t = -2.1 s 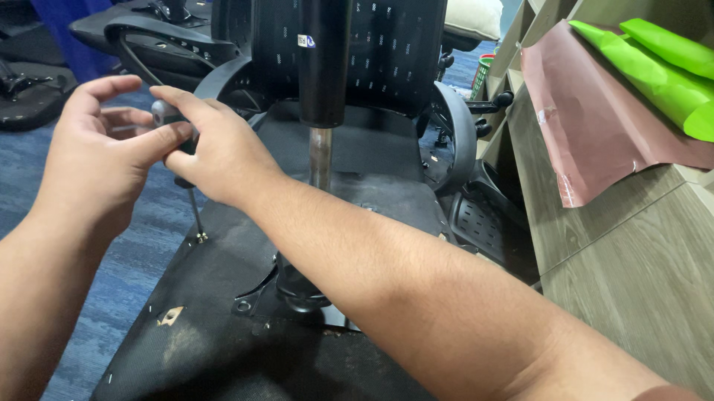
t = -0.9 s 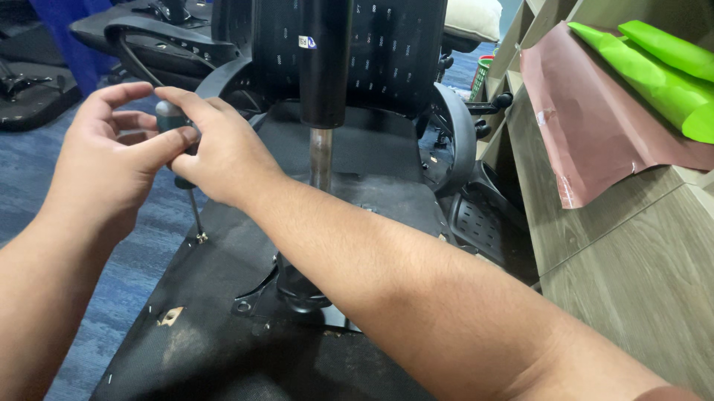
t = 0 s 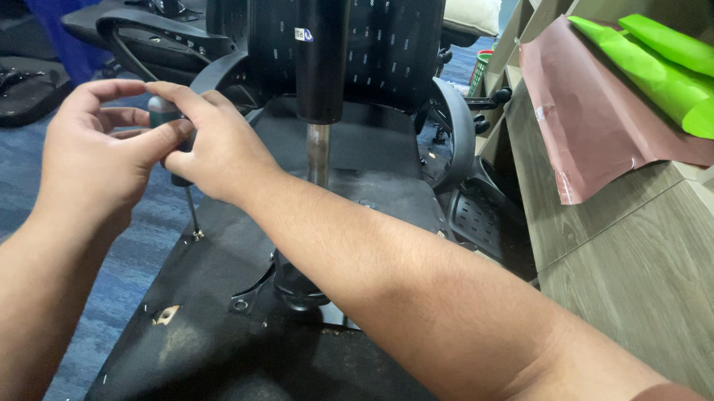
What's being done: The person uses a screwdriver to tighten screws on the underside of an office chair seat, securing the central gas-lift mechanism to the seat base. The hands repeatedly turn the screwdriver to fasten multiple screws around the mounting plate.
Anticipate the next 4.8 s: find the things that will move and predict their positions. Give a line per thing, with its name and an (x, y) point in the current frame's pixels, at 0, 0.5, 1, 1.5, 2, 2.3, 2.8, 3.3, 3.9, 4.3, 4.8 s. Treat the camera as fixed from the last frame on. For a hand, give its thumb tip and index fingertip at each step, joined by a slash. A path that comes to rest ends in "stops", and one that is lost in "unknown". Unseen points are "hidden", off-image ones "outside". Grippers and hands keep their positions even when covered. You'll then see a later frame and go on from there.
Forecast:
left hand: (176, 128)/(139, 81) (171, 126)/(132, 74) (162, 129)/(116, 56) (169, 130)/(94, 39) (178, 132)/(99, 38) (173, 126)/(108, 39) (173, 133)/(119, 60) (167, 133)/(119, 62) (167, 128)/(127, 59) (178, 130)/(128, 53) (173, 137)/(70, 53)
right hand: (165, 160)/(148, 81) (161, 157)/(153, 79) (159, 163)/(152, 88) (161, 160)/(153, 86) (163, 163)/(153, 87) (161, 165)/(154, 87) (162, 162)/(154, 86) (160, 166)/(150, 79) (160, 173)/(142, 82) (167, 170)/(144, 67) (183, 160)/(153, 67)

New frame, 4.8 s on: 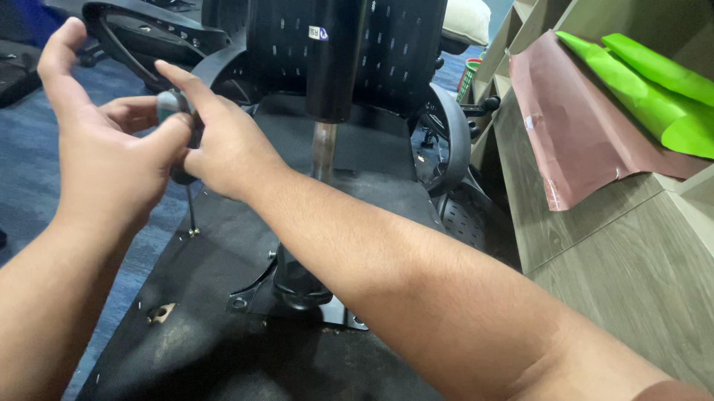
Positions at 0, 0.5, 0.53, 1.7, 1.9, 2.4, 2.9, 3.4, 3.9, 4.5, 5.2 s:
teal-handled screwdriver: (181, 163) (190, 164) (192, 164) (188, 173) (188, 171) (194, 168) (192, 169) (193, 173) (190, 169) stops
left hand: (177, 129)/(76, 39) (158, 138)/(181, 127) (159, 142)/(185, 130) (207, 196)/(220, 197) (210, 195)/(219, 193) (216, 198)/(220, 191) (216, 200)/(221, 191) (215, 199)/(221, 193) (217, 200)/(218, 192) (219, 203)/(221, 196) (213, 203)/(217, 193)
right hand: (184, 153)/(159, 57) (165, 142)/(173, 80) (164, 138)/(174, 78) (157, 117)/(161, 78) (155, 125)/(156, 96) (177, 121)/(188, 100) (166, 122)/(170, 97) (173, 97)/(169, 76) (173, 100)/(169, 79) (167, 118)/(185, 100) (165, 105)/(173, 88)

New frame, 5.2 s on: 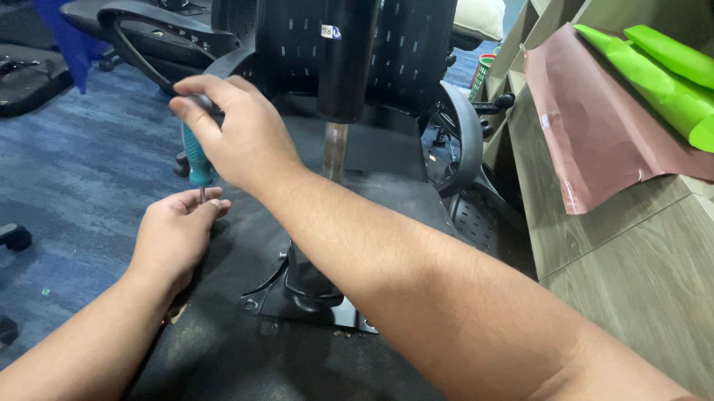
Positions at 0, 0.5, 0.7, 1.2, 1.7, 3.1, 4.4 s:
left hand: (220, 204)/(224, 194) (217, 202)/(214, 185) (217, 201)/(217, 188) (218, 205)/(222, 190) (219, 205)/(223, 190) (218, 210)/(228, 191) (209, 190)/(212, 190)
right hand: (172, 106)/(180, 90) (170, 114)/(182, 88) (161, 133)/(186, 100) (171, 110)/(181, 93) (177, 112)/(176, 99) (174, 118)/(196, 102) (173, 107)/(187, 97)

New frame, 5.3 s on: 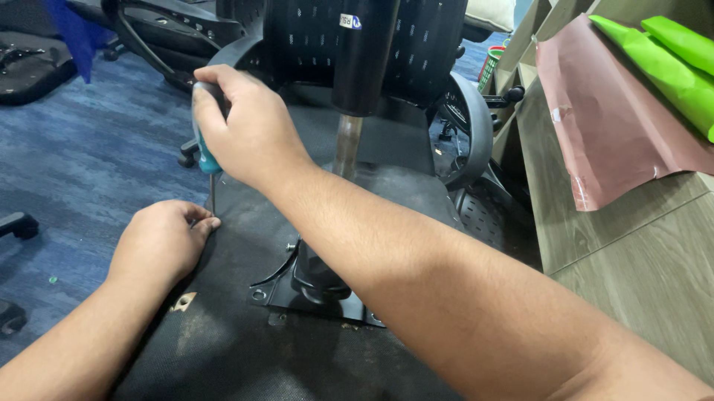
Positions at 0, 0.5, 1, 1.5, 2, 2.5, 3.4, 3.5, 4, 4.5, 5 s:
teal-handled screwdriver: (207, 157) (208, 161) (210, 160) (211, 158) (209, 163) (207, 163) (206, 159) (213, 162) (213, 160) (213, 167) (217, 122)
right hand: (191, 90)/(196, 73) (185, 91)/(189, 65) (193, 98)/(187, 61) (176, 102)/(196, 81) (186, 111)/(202, 90) (192, 110)/(195, 84) (173, 117)/(181, 73) (190, 123)/(204, 94) (188, 114)/(199, 95) (201, 109)/(204, 104) (222, 64)/(239, 46)

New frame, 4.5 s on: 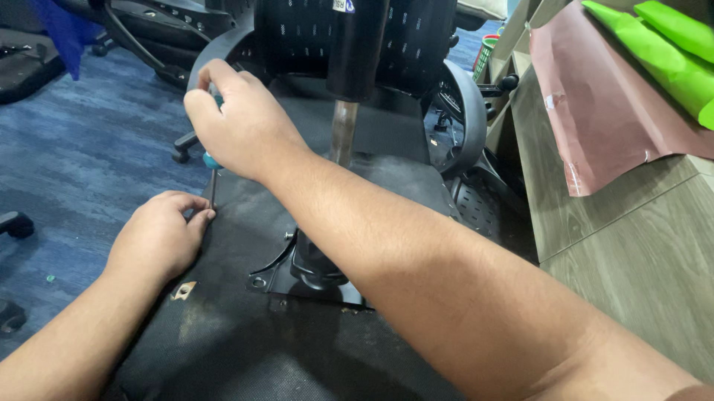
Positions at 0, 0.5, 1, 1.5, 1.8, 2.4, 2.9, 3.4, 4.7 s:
teal-handled screwdriver: (211, 156) (214, 110) (191, 100) (201, 94) (213, 112) (408, 180) (427, 200) (419, 211) (416, 211)
gas-lift mechanism with black mounting plate: (343, 135) (343, 135) (343, 135) (343, 135) (343, 135) (343, 135) (343, 135) (340, 168) (335, 168)
left hand: (210, 213)/(207, 208) (210, 213)/(207, 208) (216, 212)/(203, 211) (212, 210)/(205, 205) (210, 212)/(208, 202) (237, 225)/(235, 209) (258, 213)/(255, 200) (306, 201)/(313, 186) (276, 188)/(279, 173)
right hand: (197, 96)/(199, 93) (217, 50)/(232, 32) (191, 44)/(198, 43) (212, 33)/(217, 61) (233, 57)/(234, 60) (422, 135)/(406, 142) (434, 138)/(421, 156) (427, 146)/(417, 165) (423, 147)/(415, 164)

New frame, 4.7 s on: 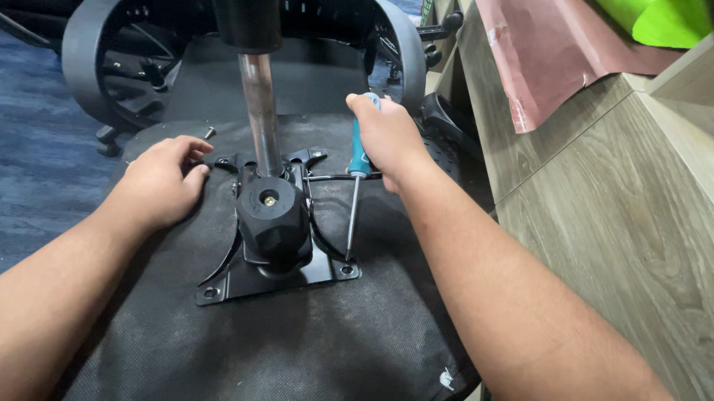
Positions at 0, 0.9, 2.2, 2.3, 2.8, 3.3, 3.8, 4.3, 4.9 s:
small metal screw: hidden hidden (231, 199) (231, 198) (210, 171) (218, 156) stops
left hand: (204, 168)/(205, 150) (230, 198)/(228, 180) (222, 203)/(216, 203) (226, 203)/(217, 202) (197, 181)/(195, 152) (209, 154)/(201, 130) (214, 148)/(214, 127) stops

